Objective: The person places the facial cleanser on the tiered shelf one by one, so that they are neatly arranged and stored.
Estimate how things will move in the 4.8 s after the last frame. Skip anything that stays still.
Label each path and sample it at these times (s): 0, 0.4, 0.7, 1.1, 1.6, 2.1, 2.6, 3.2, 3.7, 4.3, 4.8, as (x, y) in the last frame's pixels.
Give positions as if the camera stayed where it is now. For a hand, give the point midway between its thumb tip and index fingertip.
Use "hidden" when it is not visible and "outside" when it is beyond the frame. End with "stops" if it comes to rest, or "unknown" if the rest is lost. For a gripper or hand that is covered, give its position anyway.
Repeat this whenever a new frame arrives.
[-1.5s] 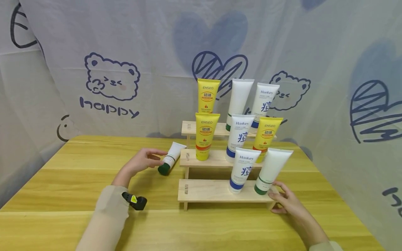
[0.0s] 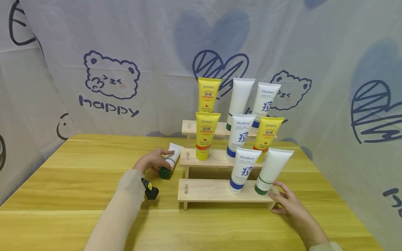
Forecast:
white cleanser tube with green cap: (171, 160) (170, 160) (168, 159) (165, 156) (161, 154) (159, 150) (160, 147) (164, 145) (172, 149) (189, 159) (201, 165)
left hand: (173, 158) (172, 159) (170, 157) (168, 155) (165, 153) (164, 151) (166, 151) (170, 150) (177, 154) (194, 165) (205, 173)

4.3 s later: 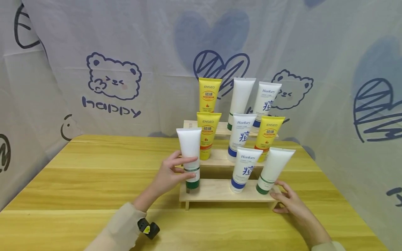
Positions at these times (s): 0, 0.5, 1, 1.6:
white cleanser tube with green cap: (190, 158) (203, 164) (206, 167) (205, 169)
left hand: (195, 164) (206, 173) (209, 176) (207, 179)

